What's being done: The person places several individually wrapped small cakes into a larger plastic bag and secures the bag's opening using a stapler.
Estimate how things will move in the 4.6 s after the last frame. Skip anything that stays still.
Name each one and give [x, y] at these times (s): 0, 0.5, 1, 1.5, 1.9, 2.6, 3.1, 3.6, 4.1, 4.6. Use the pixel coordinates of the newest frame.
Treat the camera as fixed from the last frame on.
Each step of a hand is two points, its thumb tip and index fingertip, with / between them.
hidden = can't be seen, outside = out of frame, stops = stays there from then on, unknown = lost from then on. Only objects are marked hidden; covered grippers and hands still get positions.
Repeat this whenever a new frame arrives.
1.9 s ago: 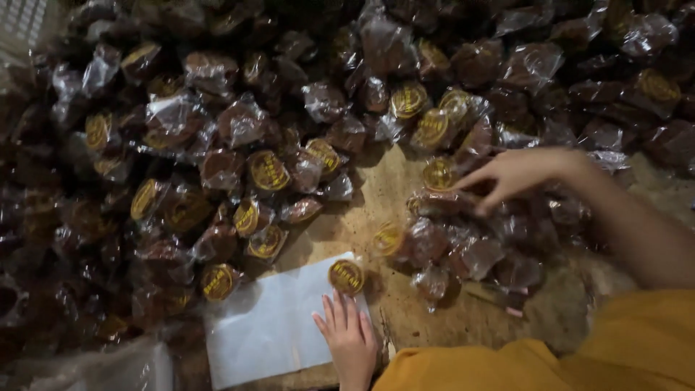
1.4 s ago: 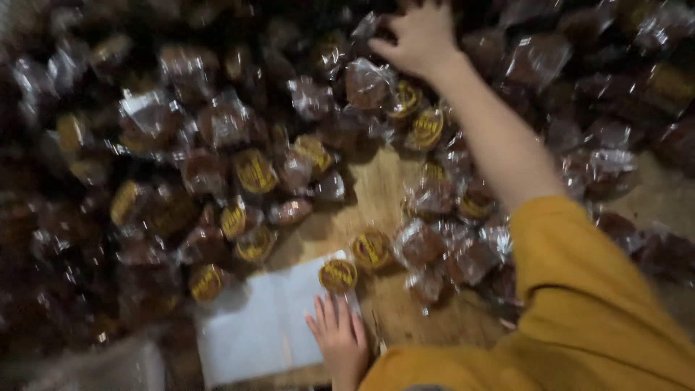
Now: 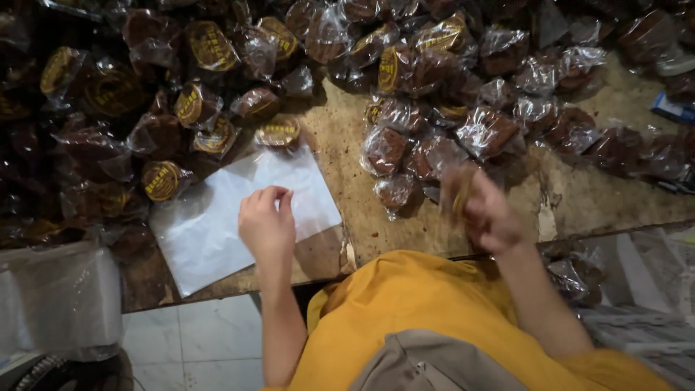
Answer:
clear plastic bag: hidden hidden hidden [98, 201] [270, 172] [360, 233] [382, 213] [365, 193] [363, 185] [341, 184]
wrapped brown cake with yellow label: [458, 195] [426, 185] [364, 187] [370, 188] [374, 194] [409, 212] [450, 250] [386, 211] [377, 202] [330, 207]
left hand: [284, 193]/[283, 196] [300, 213]/[302, 192] [310, 213]/[302, 193] [135, 209]/[59, 227] [329, 197]/[323, 185] [387, 226]/[357, 236] [381, 222]/[375, 213] [395, 249]/[406, 219] [381, 242]/[368, 198] [374, 225]/[374, 191]
right hand: [468, 176]/[450, 165] [415, 198]/[420, 169] [357, 203]/[353, 182] [364, 207]/[353, 184] [368, 203]/[352, 190] [411, 216]/[393, 186] [462, 221]/[411, 222] [390, 226]/[395, 184] [386, 215]/[396, 196] [406, 209]/[402, 207]

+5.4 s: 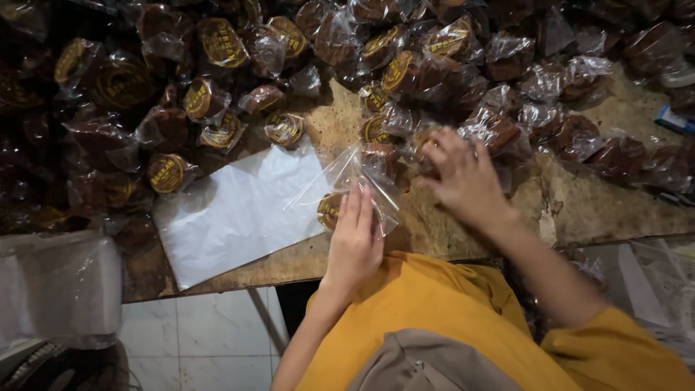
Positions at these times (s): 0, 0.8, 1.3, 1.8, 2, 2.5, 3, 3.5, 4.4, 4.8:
clear plastic bag: [345, 198] [339, 198] [342, 191] [338, 193] [336, 198] [348, 197] [346, 199] [348, 213] [333, 201] [318, 204]
wrapped brown cake with yellow label: [333, 211] hidden hidden [323, 214] [321, 215] [327, 215] [334, 216] [342, 230] [316, 224] [304, 222]
wrapped brown cake with yellow label: [429, 152] [427, 228] [400, 205] [390, 206] [384, 200] [370, 186] [356, 179] [362, 188] [331, 179] [324, 180]
left hand: [379, 220]/[368, 188] [369, 210]/[364, 193] [381, 207]/[383, 181] [384, 200]/[384, 172] [398, 199]/[394, 191] [370, 210]/[353, 173] [327, 201]/[329, 201] [327, 216]/[326, 219] [370, 235]/[351, 181] [314, 164]/[312, 165]
right hand: [418, 178]/[420, 148] [419, 251]/[408, 231] [398, 198]/[400, 179] [382, 219]/[385, 182] [374, 221]/[374, 198] [352, 194]/[373, 172] [353, 204]/[373, 184] [361, 230]/[362, 223] [340, 232]/[343, 195] [336, 192]/[338, 186]

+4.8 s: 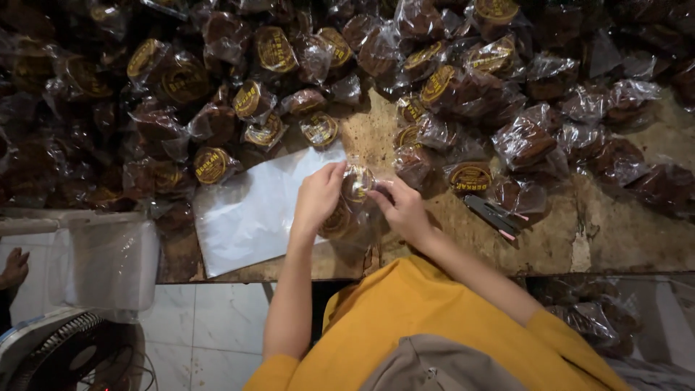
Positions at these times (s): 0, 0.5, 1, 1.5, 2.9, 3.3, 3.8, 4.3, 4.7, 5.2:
clear plastic bag: [350, 204] [356, 204] [362, 206] [360, 194] [360, 180] [355, 183] [359, 184] [399, 206] [398, 197] [389, 182]
wrapped brown cake with yellow label: [335, 220] [339, 212] [350, 219] [329, 202] [326, 183] [330, 188] [328, 182] [334, 178] [338, 176] [342, 173]
wrapped brown cake with yellow label: [357, 182] [357, 179] [370, 186] [364, 170] [367, 167] [372, 170] [367, 160] [375, 151] [368, 143] [364, 141]
wrapped brown cake with yellow label: [413, 164] [413, 164] [413, 164] [413, 164] [424, 209] [401, 209] [393, 205] [384, 201] [373, 195] [377, 196]
left hand: [350, 166]/[347, 167] [330, 185]/[318, 165] [337, 198]/[340, 192] [410, 202]/[375, 157] [380, 205]/[377, 175] [385, 201]/[384, 173] [413, 215]/[407, 188] [384, 182]/[372, 162] [367, 154]/[365, 132] [355, 128]/[352, 115]
right hand: [368, 195]/[371, 189] [385, 208]/[382, 203] [373, 233]/[379, 233] [466, 213]/[464, 206] [423, 228]/[420, 204] [393, 218]/[396, 188] [407, 213]/[394, 169] [399, 210]/[396, 176] [384, 193]/[373, 155] [392, 198]/[380, 143]

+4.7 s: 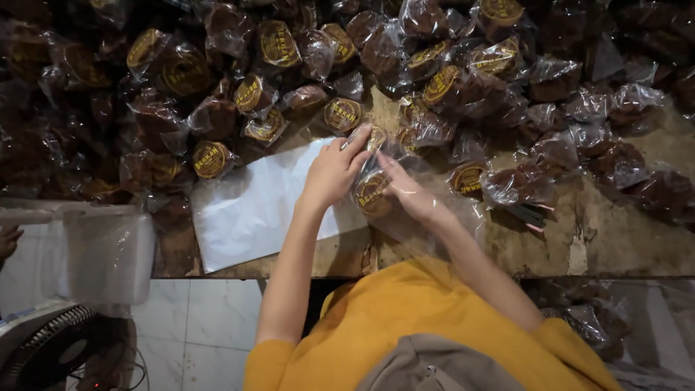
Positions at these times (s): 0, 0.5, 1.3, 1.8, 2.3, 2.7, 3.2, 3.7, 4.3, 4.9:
clear plastic bag: [400, 195] [391, 181] [383, 178] [396, 175] [385, 157] [390, 172] stops
wrapped brown cake with yellow label: [340, 173] [345, 171] hidden hidden hidden [336, 154] stops
wrapped brown cake with yellow label: [371, 141] [368, 139] [362, 138] [363, 132] [360, 116] [362, 125] stops
wrapped brown cake with yellow label: [376, 193] [380, 194] [369, 175] [379, 168] [368, 150] [374, 161] stops
wrapped brown cake with yellow label: [468, 179] [468, 179] [468, 179] [468, 179] [468, 179] [468, 179] [468, 179] [536, 201] [493, 187] [446, 225]
wrapped brown cake: [517, 186] [517, 186] [517, 186] [517, 186] [517, 186] [529, 173] [548, 179] hidden hidden hidden
black stapler with pink tips: [528, 216] [528, 216] [528, 216] [528, 216] [528, 216] [548, 205] [569, 194] [585, 185] [651, 162] [651, 162]
left hand: [370, 152]/[369, 130] [359, 126]/[355, 113] [353, 168]/[358, 144] [385, 176]/[389, 149] [371, 166]/[380, 141] [471, 258]/[496, 229] [436, 235]/[463, 242] [439, 237]/[465, 241] [438, 238]/[463, 231] [442, 249]/[459, 226]
right hand: [386, 192]/[375, 154] [394, 196]/[384, 141] [379, 171]/[379, 141] [403, 184]/[405, 179] [400, 204]/[395, 200] [521, 198]/[526, 180] [520, 169]/[521, 158] [504, 210]/[526, 195] [483, 199]/[494, 172] [466, 234]/[456, 227]

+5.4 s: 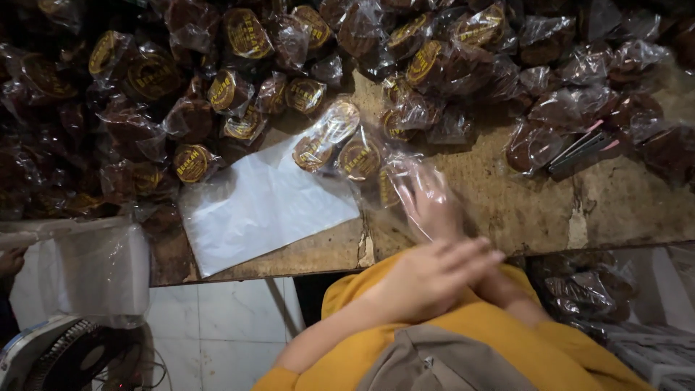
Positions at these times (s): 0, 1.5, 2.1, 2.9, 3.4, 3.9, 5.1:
clear plastic bag: [380, 172] [389, 173] [388, 163] [388, 163] [392, 162] [394, 166] [385, 175]
wrapped brown cake with yellow label: [395, 187] [406, 170] [403, 165] stops
wrapped brown cake with yellow label: hidden hidden [470, 86] [523, 171] [565, 202] [473, 205] [401, 205]
left hand: [465, 271]/[490, 254] [412, 145]/[407, 123] [440, 125]/[414, 105] [517, 204]/[527, 200] [466, 212]/[475, 217] [478, 223]/[495, 209] [444, 247]/[409, 197]
right hand: [402, 190]/[410, 163] [580, 149]/[599, 127] [464, 103]/[485, 72] [563, 184]/[528, 154] [543, 219]/[565, 195] [493, 190]/[484, 202] [438, 228]/[441, 224]

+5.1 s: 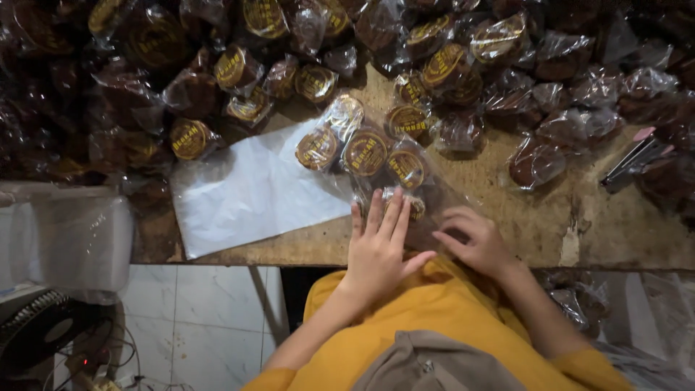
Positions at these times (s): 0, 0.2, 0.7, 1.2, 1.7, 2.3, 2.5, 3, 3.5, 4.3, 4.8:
clear plastic bag: [386, 174] [381, 171] [377, 169] [377, 169] [376, 165] [371, 166] [372, 164] [383, 163] [427, 202] [433, 156] [409, 123]
wrapped brown cake with yellow label: [406, 167] [406, 167] [401, 157] [394, 157] [394, 157] [394, 157] [394, 157] hidden hidden hidden hidden
wrapped brown cake with yellow label: [400, 206] [387, 204] [374, 190] [364, 188] [363, 185] [365, 186] [361, 183] hidden hidden hidden hidden
left hand: [438, 253]/[409, 199] [448, 263]/[413, 200] [448, 255]/[397, 193] [444, 254]/[387, 188] [444, 252]/[384, 187] [410, 239]/[365, 190] [409, 239]/[366, 192] [374, 196]/[337, 149] [413, 234]/[407, 180] [420, 166]/[412, 157] [415, 119]/[383, 63]
right hand: [431, 233]/[435, 229] [422, 225]/[418, 213] [399, 215]/[403, 213] [405, 226]/[408, 219] [396, 197]/[404, 184] [387, 210]/[390, 203] [401, 221]/[387, 195] [441, 207]/[414, 212] [479, 224]/[512, 156] [488, 131]/[513, 110] [420, 120]/[420, 129]

